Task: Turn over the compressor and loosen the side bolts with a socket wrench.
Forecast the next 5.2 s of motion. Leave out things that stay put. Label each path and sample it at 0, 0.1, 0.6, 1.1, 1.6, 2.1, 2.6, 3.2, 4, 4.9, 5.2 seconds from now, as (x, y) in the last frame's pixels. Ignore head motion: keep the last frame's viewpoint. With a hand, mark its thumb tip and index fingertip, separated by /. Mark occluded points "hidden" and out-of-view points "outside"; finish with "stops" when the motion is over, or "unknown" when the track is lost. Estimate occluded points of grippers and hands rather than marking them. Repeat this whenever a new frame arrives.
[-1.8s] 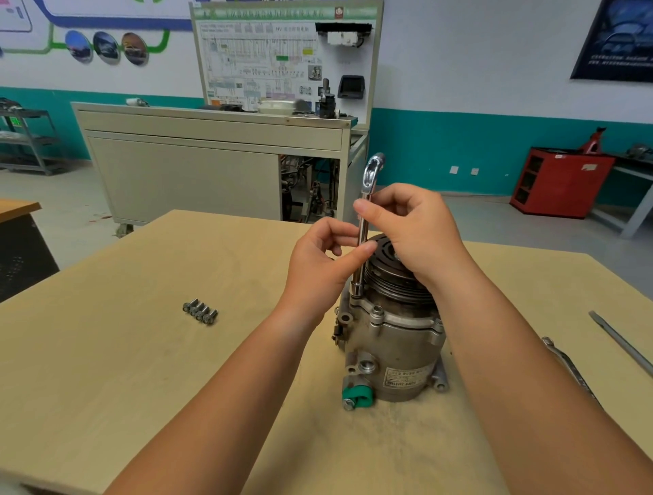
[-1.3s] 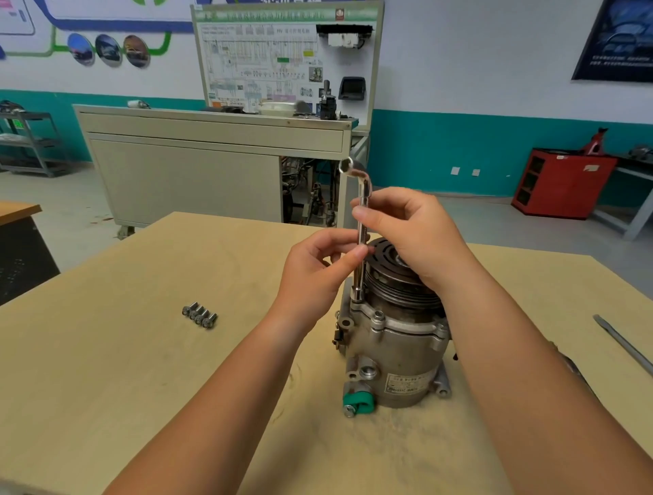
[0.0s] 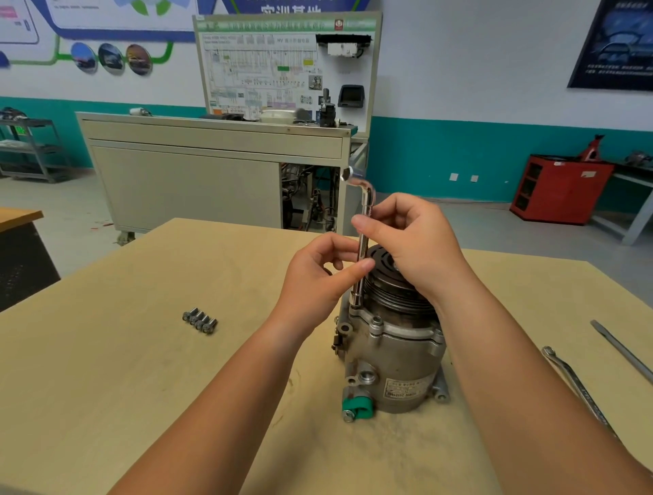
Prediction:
right hand: (349, 216)/(363, 218) (354, 214)/(358, 215) (346, 213)/(363, 208) (362, 208)/(356, 213) (347, 213)/(362, 215) (349, 211)/(353, 211) (355, 207)/(365, 212) (342, 214)/(359, 208) (347, 209)/(350, 209) (341, 217)/(353, 214) (347, 210)/(353, 225)

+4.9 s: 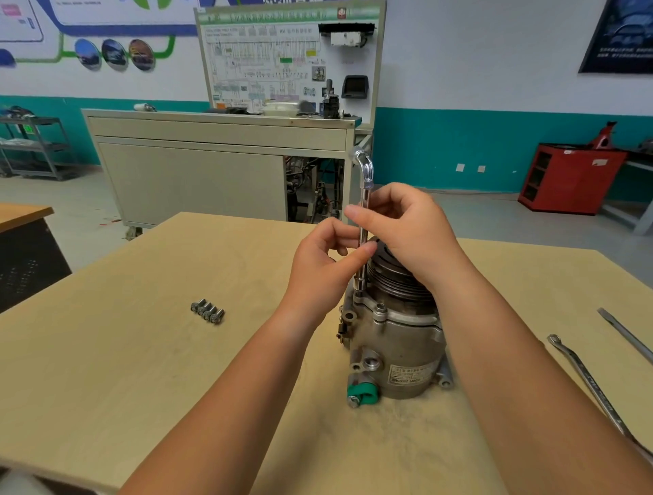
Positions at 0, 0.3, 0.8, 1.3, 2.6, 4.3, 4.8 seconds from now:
left hand: (372, 245)/(363, 240) (373, 244)/(366, 240) (366, 245)/(375, 232) (370, 244)/(369, 239) (369, 245)/(361, 235) unknown
right hand: (344, 205)/(356, 203) (350, 198)/(356, 214) (355, 195)/(345, 195) (353, 203)/(362, 209) (354, 201)/(359, 190) unknown

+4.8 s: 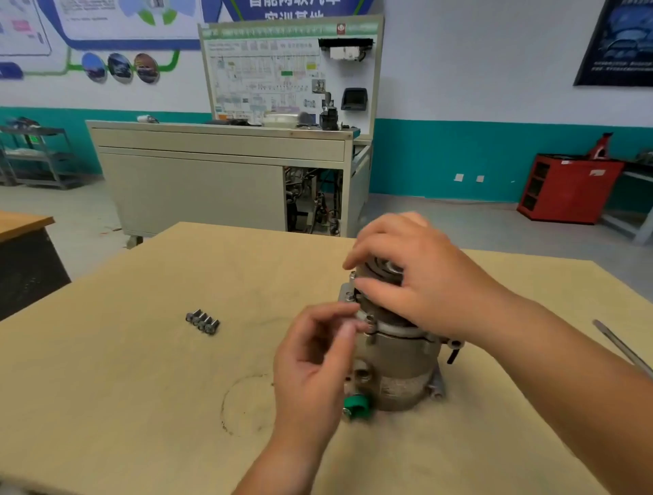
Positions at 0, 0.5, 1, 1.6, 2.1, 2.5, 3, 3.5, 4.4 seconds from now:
L-shaped chrome socket wrench: hidden hidden hidden hidden hidden (623, 392) (616, 391) (558, 266) (381, 241)

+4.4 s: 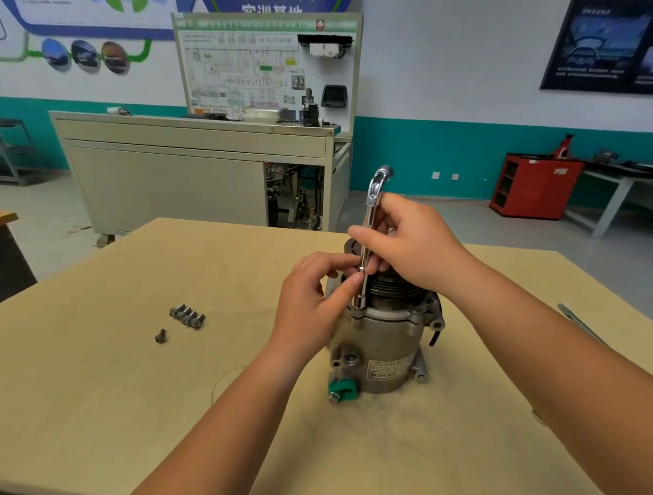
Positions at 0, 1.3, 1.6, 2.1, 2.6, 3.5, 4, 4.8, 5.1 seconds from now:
L-shaped chrome socket wrench: (368, 230) (361, 238) (363, 242) (367, 241) (363, 242) (372, 240) (367, 242) (356, 240) (358, 248)
left hand: (363, 271)/(365, 257) (363, 298)/(359, 292) (368, 302)/(359, 292) (369, 301)/(360, 293) (369, 300)/(358, 293) (360, 294)/(361, 296) (366, 298)/(358, 296) (360, 294)/(361, 297) (356, 292)/(349, 284)
right hand: (346, 226)/(363, 228) (389, 152)/(347, 206) (377, 150)/(342, 199) (389, 166)/(358, 208) (355, 225)/(361, 222) (373, 186)/(372, 197) (387, 177)/(343, 214) (347, 219)/(338, 227) (339, 233)/(355, 226)

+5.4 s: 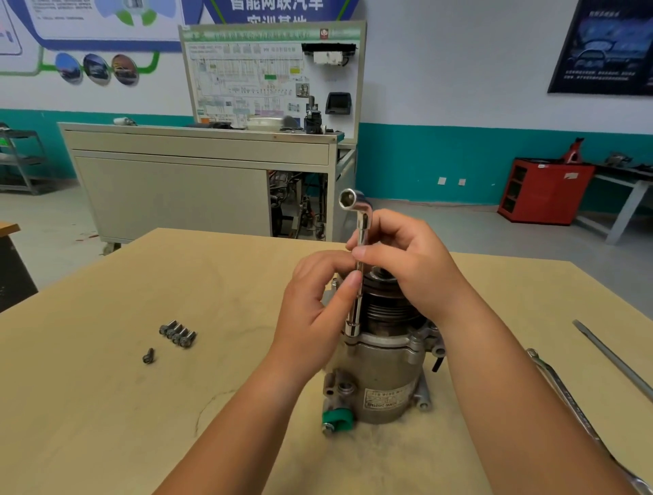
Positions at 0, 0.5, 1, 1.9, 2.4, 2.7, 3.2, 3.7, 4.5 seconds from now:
left hand: (355, 268)/(368, 265) (364, 278)/(368, 278) (352, 269)/(380, 273) (358, 268)/(376, 271) (369, 284)/(358, 279) (354, 272)/(371, 271) (371, 277)/(358, 275) (354, 269)/(376, 264) (358, 272)/(373, 273)
right hand: (350, 247)/(345, 247) (345, 245)/(355, 240) (343, 233)/(334, 244) (353, 225)/(352, 235) (341, 232)/(346, 244) (346, 222)/(325, 231) (347, 227)/(364, 235) (345, 231)/(360, 241) (345, 229)/(345, 242)

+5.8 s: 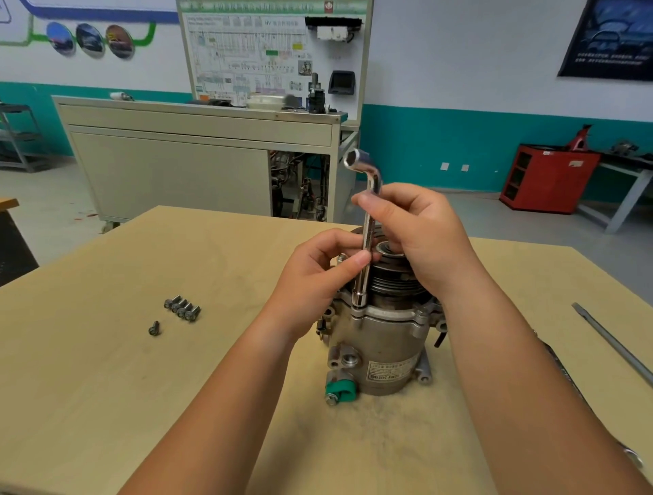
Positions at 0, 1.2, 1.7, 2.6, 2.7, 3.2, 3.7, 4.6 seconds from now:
L-shaped chrome socket wrench: (367, 229) (372, 231) (371, 231) (369, 229) (371, 232) (368, 228) (371, 232) (588, 125)
left hand: (369, 252)/(382, 248) (374, 262)/(370, 248) (364, 256)/(376, 241) (372, 256)/(376, 246) (377, 260)/(371, 252) (360, 249)/(382, 241) (386, 266)/(367, 251) (566, 308)/(544, 191)
right hand: (355, 192)/(350, 200) (356, 194)/(373, 217) (355, 197)/(355, 213) (366, 195)/(355, 207) (356, 198)/(364, 211) (368, 194)/(351, 198) (355, 199)/(357, 216) (568, 116)/(529, 158)

